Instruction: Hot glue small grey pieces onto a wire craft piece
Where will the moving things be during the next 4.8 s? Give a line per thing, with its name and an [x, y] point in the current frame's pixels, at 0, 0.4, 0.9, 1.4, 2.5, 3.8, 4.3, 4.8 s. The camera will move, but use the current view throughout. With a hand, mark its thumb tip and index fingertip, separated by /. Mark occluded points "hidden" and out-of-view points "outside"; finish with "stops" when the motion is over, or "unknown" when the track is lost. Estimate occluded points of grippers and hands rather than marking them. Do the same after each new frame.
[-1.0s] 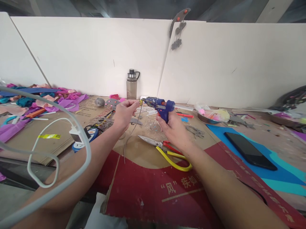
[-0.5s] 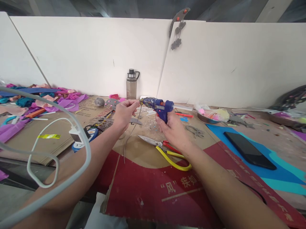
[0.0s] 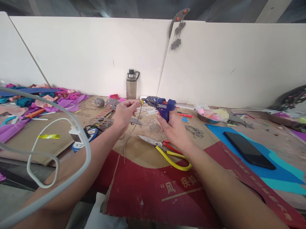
blue hot glue gun: [163, 106] [163, 105] [162, 106] [164, 106] [166, 105] hidden [159, 120] [159, 120]
wire craft piece with yellow tip: [141, 104] [141, 104] [141, 104] [141, 104] [137, 104] [151, 112] [153, 113] [155, 114]
left hand: [141, 101]/[139, 106] [141, 101]/[139, 106] [141, 101]/[139, 106] [141, 101]/[139, 105] [138, 102]/[136, 106] [151, 109]/[150, 111] [153, 110]/[152, 111] [156, 111]/[155, 112]

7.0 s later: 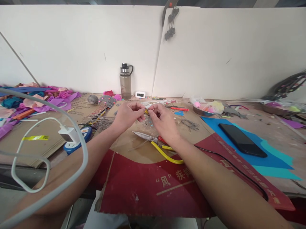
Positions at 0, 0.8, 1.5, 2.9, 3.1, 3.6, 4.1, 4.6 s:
blue hot glue gun: hidden hidden hidden [160, 95] [155, 98] [154, 100] stops
wire craft piece with yellow tip: [146, 113] [146, 111] [135, 103] [128, 100] [128, 99] [131, 100] stops
left hand: [147, 110]/[146, 112] [147, 108]/[145, 109] [137, 100]/[135, 102] [128, 96]/[126, 99] [130, 97]/[127, 100] [133, 97]/[130, 102] stops
right hand: [150, 111]/[149, 112] [149, 111]/[149, 115] [146, 115]/[145, 120] [157, 108]/[157, 100] [153, 111]/[153, 99] [153, 111]/[152, 100] [153, 111]/[153, 102] [153, 111]/[152, 103]

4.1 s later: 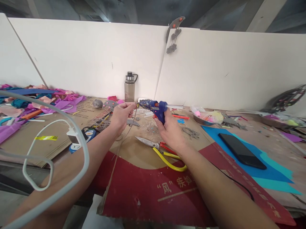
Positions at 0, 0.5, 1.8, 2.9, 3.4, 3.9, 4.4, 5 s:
blue hot glue gun: [157, 107] [157, 108] [157, 108] [157, 122] stops
wire craft piece with yellow tip: [137, 107] [137, 107] [137, 107] [142, 111] [148, 114] [151, 116] stops
left hand: [137, 104]/[135, 108] [138, 104]/[135, 108] [137, 104]/[135, 108] [142, 110]/[143, 110] [149, 111]/[148, 111] [151, 112]/[149, 112] [151, 111]/[149, 114] [152, 113]/[150, 115]
right hand: [157, 118]/[156, 109] [156, 118]/[156, 110] [156, 118]/[155, 111] [158, 116]/[161, 116] [152, 114]/[152, 115] [154, 112]/[153, 116] [154, 113]/[155, 118] [155, 113]/[153, 117]

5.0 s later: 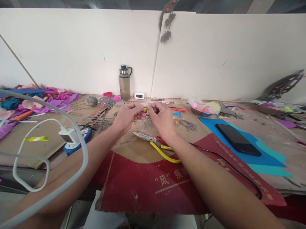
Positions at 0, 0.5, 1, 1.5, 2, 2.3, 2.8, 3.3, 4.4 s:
blue hot glue gun: [152, 117] [152, 117] [152, 117] [152, 117] [152, 117] [152, 117] [152, 117] [159, 119] [153, 103]
wire craft piece with yellow tip: [145, 110] [146, 113] [145, 113] [147, 113] [131, 105] [118, 101] [119, 99] [123, 99] [129, 102]
left hand: [146, 107]/[145, 110] [145, 113]/[147, 113] [145, 112]/[144, 115] [148, 114]/[148, 114] [130, 105]/[131, 106] [121, 98]/[120, 100] [120, 95]/[119, 97] [124, 96]/[121, 101] [129, 99]/[127, 104]
right hand: [150, 107]/[148, 111] [151, 112]/[149, 115] [149, 112]/[148, 111] [151, 111]/[150, 115] [145, 116]/[143, 121] [132, 131]/[128, 136] [156, 109]/[155, 115] [163, 123]/[166, 122] [150, 112]/[148, 109]

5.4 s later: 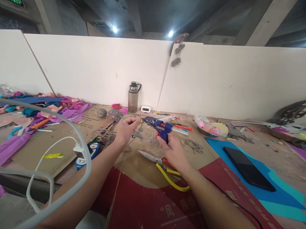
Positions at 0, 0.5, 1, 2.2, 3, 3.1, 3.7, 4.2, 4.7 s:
blue hot glue gun: [162, 127] [161, 128] [160, 129] [163, 126] [159, 136] hidden hidden hidden hidden
wire craft piece with yellow tip: [141, 122] [140, 121] [141, 121] [138, 119] [144, 124] [147, 126] [152, 131] stops
left hand: [141, 120]/[140, 122] [141, 119]/[140, 122] [141, 119]/[140, 122] [137, 117]/[136, 122] [143, 122]/[143, 124] [145, 125]/[145, 126] [153, 129]/[151, 129] stops
right hand: [158, 136]/[156, 134] [158, 136]/[156, 134] [158, 136]/[156, 134] [159, 134]/[159, 134] [162, 131]/[165, 130] [152, 132]/[158, 127] [157, 128]/[156, 129] [157, 128]/[156, 130] [157, 128]/[157, 133]

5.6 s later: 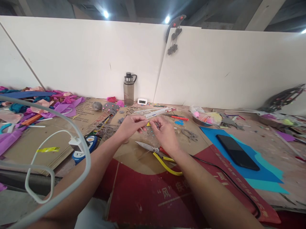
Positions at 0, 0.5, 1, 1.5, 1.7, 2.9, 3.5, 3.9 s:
wire craft piece with yellow tip: [148, 125] [148, 126] [146, 124] [147, 122] [148, 122] [148, 124] [142, 119] [131, 112]
left hand: [149, 121]/[149, 125] [147, 125]/[148, 126] [145, 122]/[145, 122] [148, 120]/[147, 122] [148, 120]/[147, 122] [149, 122]/[148, 124] [143, 116]/[140, 119] [132, 110]/[129, 112]
right hand: [152, 121]/[151, 125] [151, 123]/[151, 125] [150, 124]/[150, 127] [150, 123]/[151, 126] [150, 122]/[151, 126] [150, 123]/[151, 126] [148, 126]/[148, 127] [139, 153]/[140, 159]

